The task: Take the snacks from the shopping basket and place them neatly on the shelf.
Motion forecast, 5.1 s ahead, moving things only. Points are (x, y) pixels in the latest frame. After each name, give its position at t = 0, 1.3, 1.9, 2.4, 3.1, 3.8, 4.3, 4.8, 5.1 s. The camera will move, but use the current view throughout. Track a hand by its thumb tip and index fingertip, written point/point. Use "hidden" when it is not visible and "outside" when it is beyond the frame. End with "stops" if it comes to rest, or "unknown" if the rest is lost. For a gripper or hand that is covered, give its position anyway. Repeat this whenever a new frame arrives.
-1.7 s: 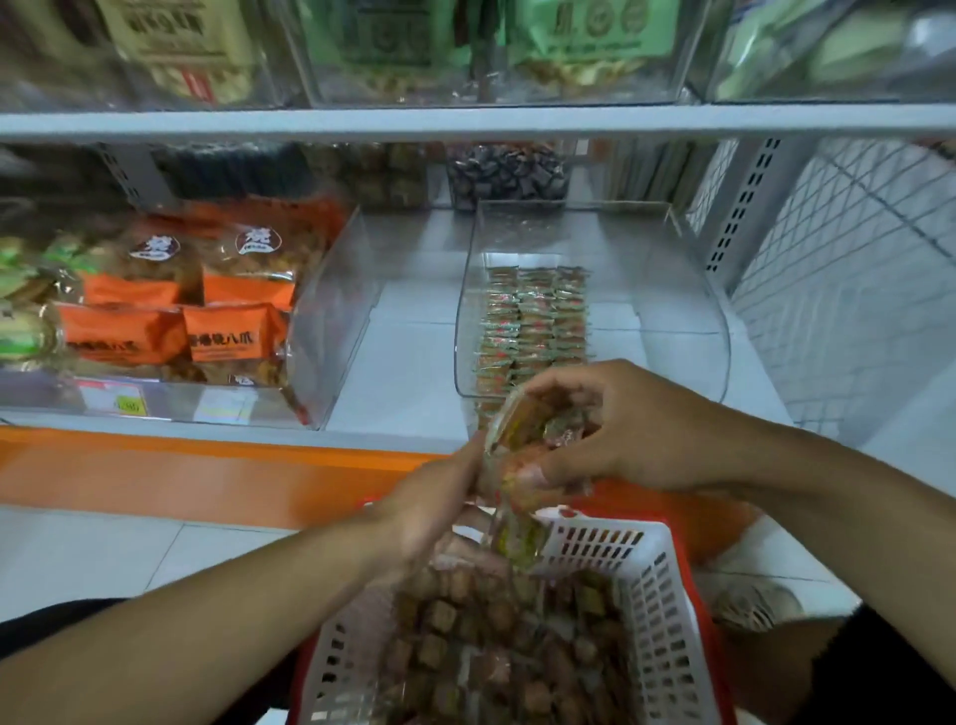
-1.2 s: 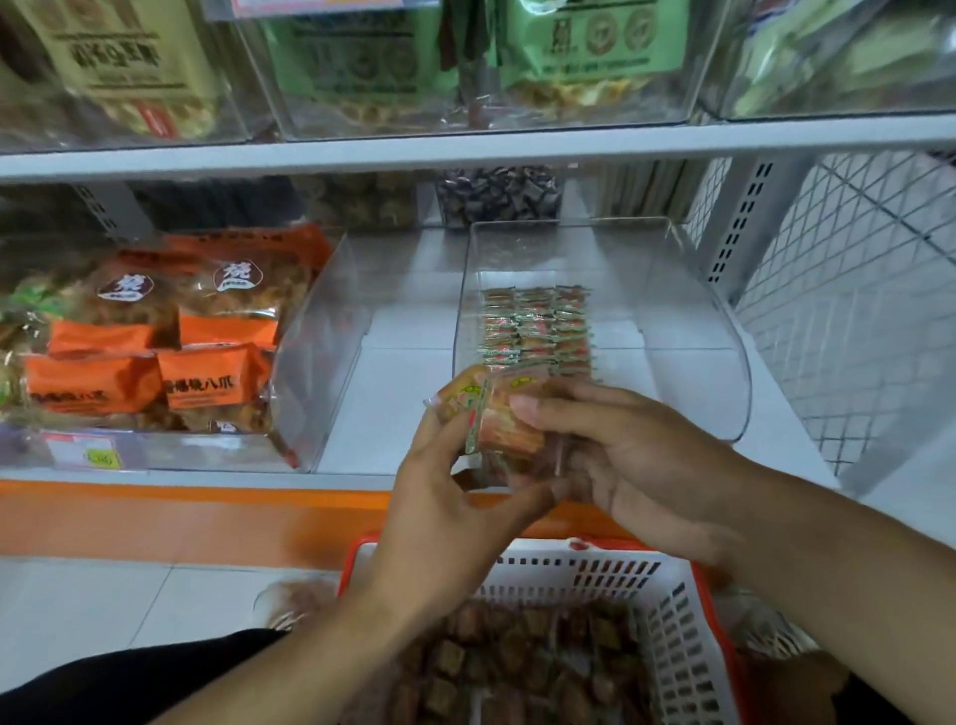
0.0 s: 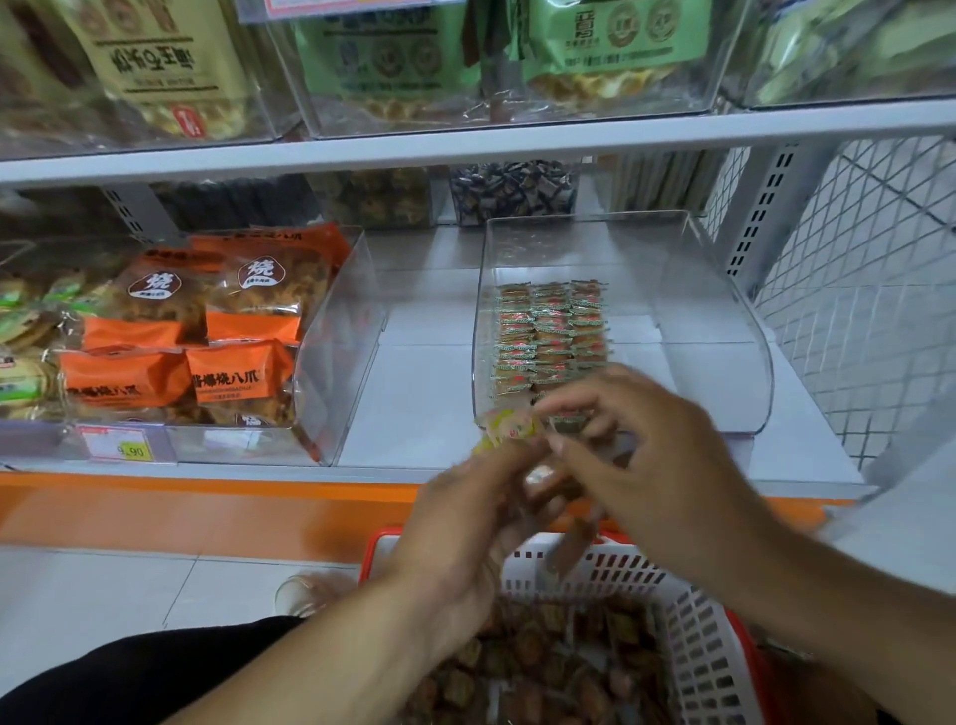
bunch of small wrapped cakes: (523, 448) (506, 420) (496, 401) (480, 388) (498, 392) (519, 373) (573, 383) (621, 314) (621, 305)
small wrapped brown cake: hidden (548, 403) (564, 412) (658, 367) hidden hidden hidden hidden hidden
left hand: (552, 448)/(567, 457) (489, 408)/(531, 419) (503, 408)/(546, 398) (505, 391)/(513, 361) (520, 401)/(535, 372) (502, 381)/(425, 290) (557, 425)/(489, 322) (645, 433)/(610, 379) (643, 436)/(601, 379)
right hand: (550, 444)/(532, 413) (553, 417)/(548, 357) (561, 417)/(523, 401) (647, 399)/(648, 352) (630, 422)/(602, 424) (582, 412)/(564, 374) (587, 393)/(569, 363) (631, 317)/(637, 304) (637, 319)/(649, 281)

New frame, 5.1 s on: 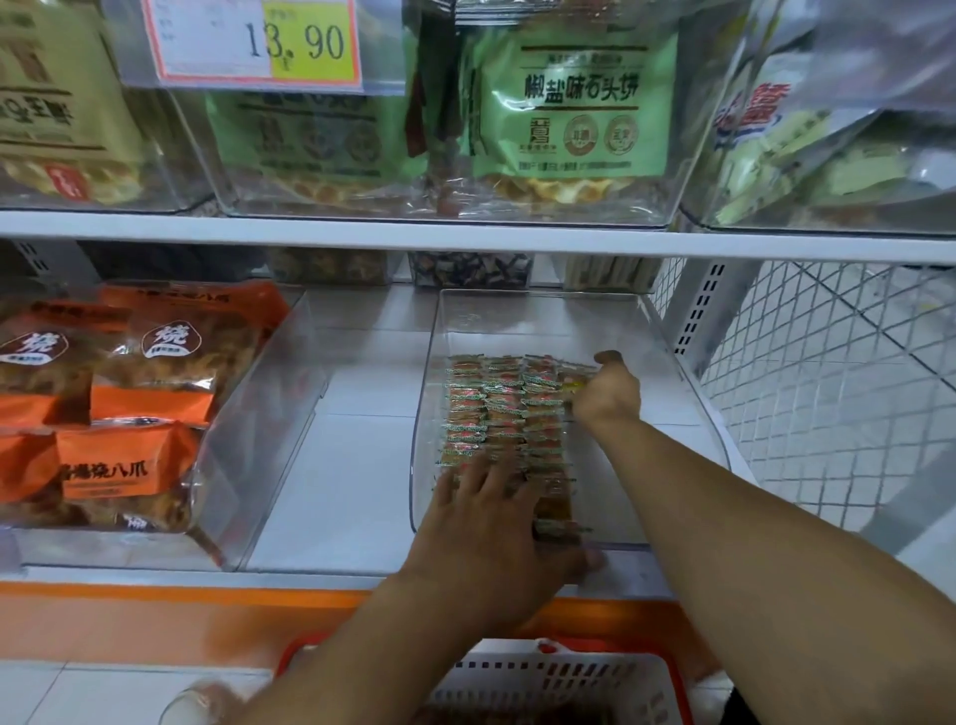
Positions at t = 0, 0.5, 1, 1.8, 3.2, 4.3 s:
stack of small wrapped cakes: hidden hidden hidden hidden outside (590, 528)
bunch of small wrapped cakes: hidden hidden hidden hidden (453, 663) (454, 535)
left hand: (599, 548)/(554, 472) (603, 549)/(556, 465) (522, 706)/(484, 697) outside (475, 599)/(550, 603) (489, 519)/(503, 499)
right hand: (591, 398)/(603, 359) (580, 398)/(593, 376) (561, 486)/(536, 494) outside (481, 702)/(471, 631) (541, 507)/(537, 438)

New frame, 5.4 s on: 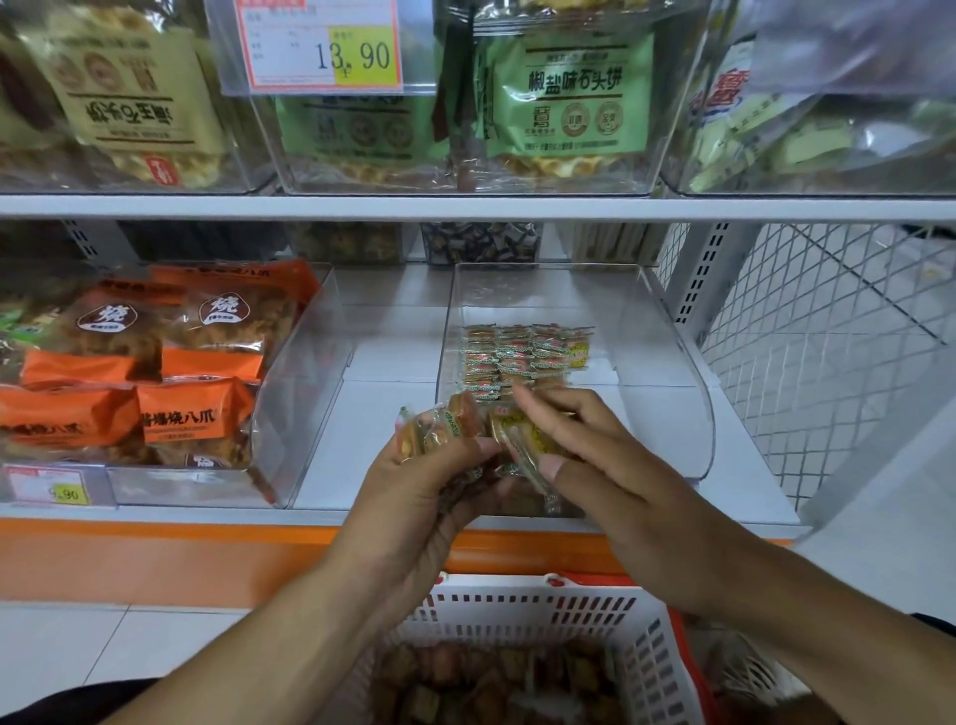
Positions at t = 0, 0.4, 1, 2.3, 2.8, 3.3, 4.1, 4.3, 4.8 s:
stack of small wrapped cakes: (530, 445) (568, 421) (545, 435) (578, 367) (575, 346) stops
stack of small wrapped cakes: (463, 422) (472, 420) (470, 413) (527, 378) (519, 374) (522, 398) (528, 402) (513, 390) (524, 406)
bunch of small wrapped cakes: (430, 438) (434, 437) (431, 432) (491, 386) (484, 382) (461, 400) (469, 421) (448, 411) (450, 414)
left hand: (496, 452)/(497, 426) (509, 463)/(490, 414) (497, 456)/(465, 402) (557, 419)/(522, 371) (550, 404)/(543, 375) (515, 398)/(521, 374) (516, 410)/(527, 395) (499, 411)/(494, 382) (498, 419)/(476, 374)
right hand: (542, 457)/(510, 380) (553, 446)/(553, 403) (544, 459)/(536, 431) (591, 371)/(614, 329) (549, 299)/(542, 275) (536, 382)/(526, 353) (520, 434)/(525, 385) (511, 452)/(508, 400) (538, 409)/(511, 381)

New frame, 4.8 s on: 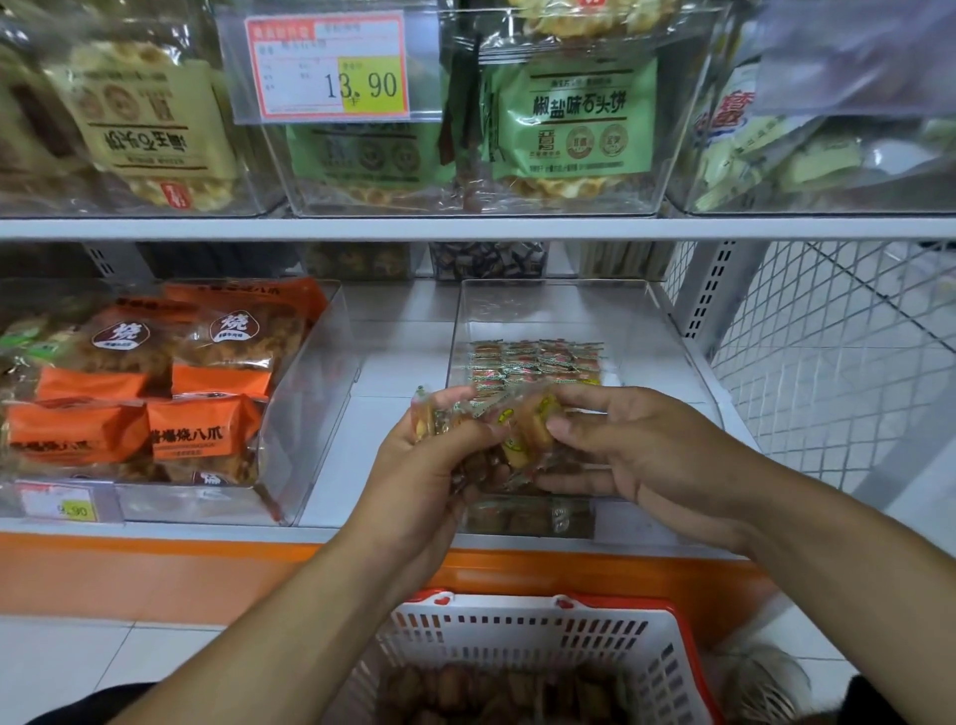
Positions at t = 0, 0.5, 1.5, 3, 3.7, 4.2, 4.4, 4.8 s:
stack of small wrapped cakes: (530, 426) (605, 373) hidden (583, 382) stops
bunch of small wrapped cakes: (456, 433) (484, 443) (489, 454) (496, 464) (516, 468) (512, 415) (494, 430) (501, 411)
left hand: (504, 440)/(483, 392) (536, 442)/(515, 405) (499, 400)/(528, 416) (496, 452)/(538, 400) (503, 437)/(540, 407) (473, 410)/(497, 403) (474, 403)/(497, 400) (485, 414)/(517, 396)
right hand: (545, 429)/(517, 401) (616, 393)/(613, 361) (528, 361)/(529, 340) (494, 503)/(519, 434) (531, 466)/(509, 414) (571, 363)/(583, 329) (462, 500)/(459, 469) (499, 447)/(518, 374)

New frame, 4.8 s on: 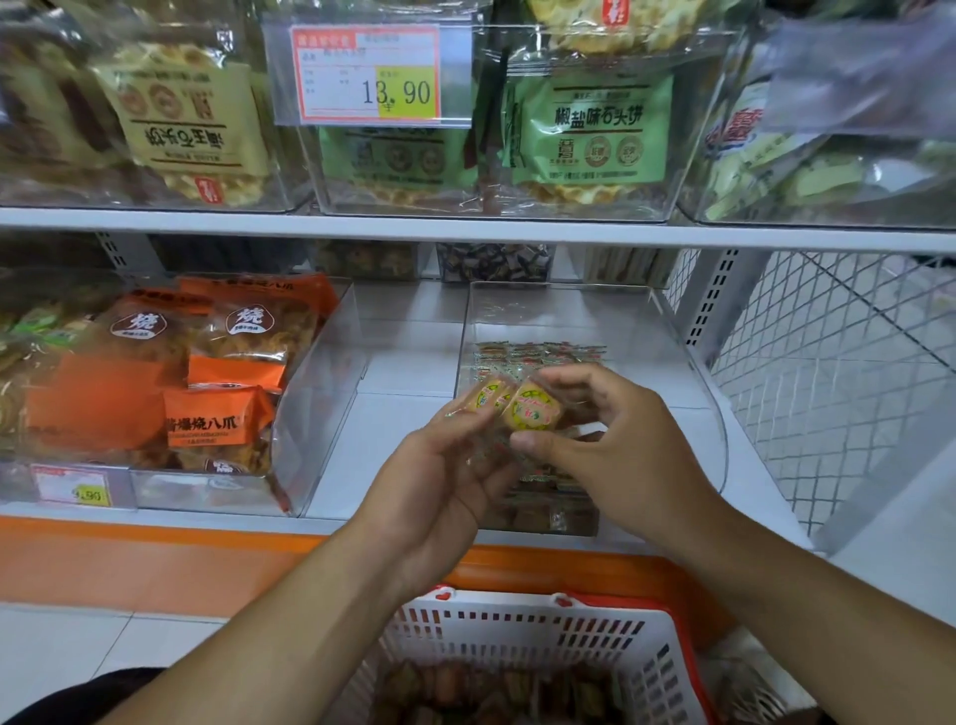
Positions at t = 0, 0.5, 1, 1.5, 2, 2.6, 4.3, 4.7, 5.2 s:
bunch of small wrapped cakes: (512, 407) (513, 406) (503, 408) (538, 456) (601, 402) (595, 408) (603, 436) stops
left hand: (497, 409)/(528, 392) (494, 400)/(488, 383) (544, 436)/(521, 389) (559, 522)/(536, 423) (562, 499)/(550, 418) (564, 512)/(556, 426) outside outside outside
right hand: (510, 441)/(529, 372) (541, 432)/(546, 385) (518, 435)/(505, 389) (548, 514)/(519, 423) (591, 429)/(616, 381) (598, 428)/(614, 365) outside outside outside

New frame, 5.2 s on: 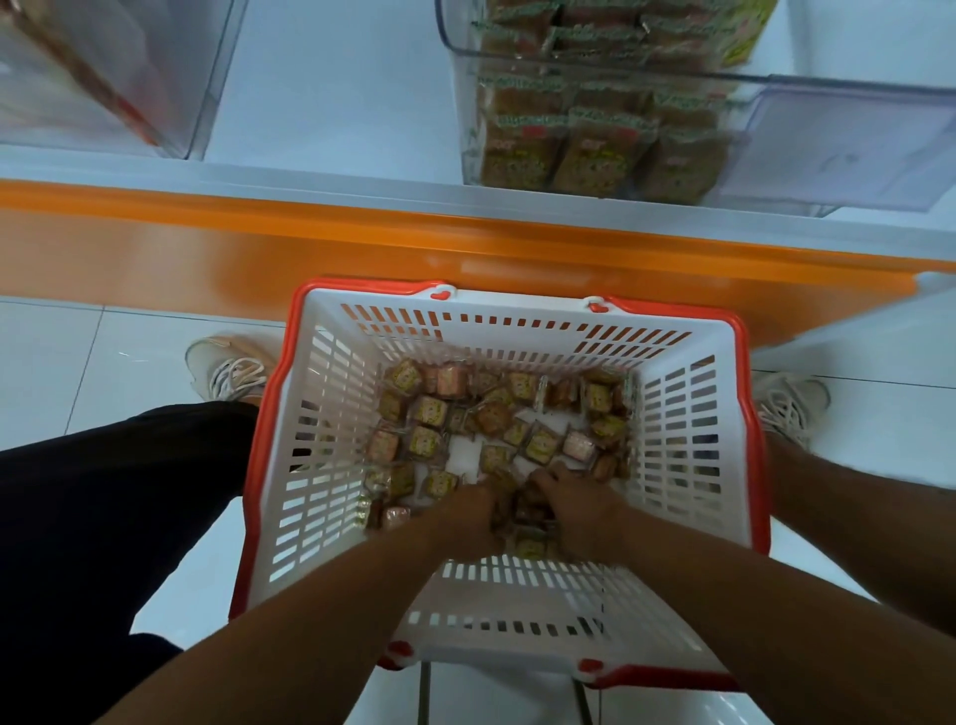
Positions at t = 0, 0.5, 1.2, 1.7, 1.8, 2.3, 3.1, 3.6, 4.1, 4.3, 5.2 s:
bunch of small wrapped cakes: (505, 516) (498, 508) (468, 462) hidden hidden hidden (618, 67) outside outside (581, 69) outside
stack of small wrapped cakes: (535, 516) (526, 505) (551, 416) hidden hidden hidden hidden hidden outside outside outside
left hand: (510, 538)/(511, 516) (507, 523)/(511, 479) (511, 421)/(527, 424) unknown
right hand: (547, 539)/(531, 475) (521, 533)/(499, 491) (537, 451)/(502, 382) unknown

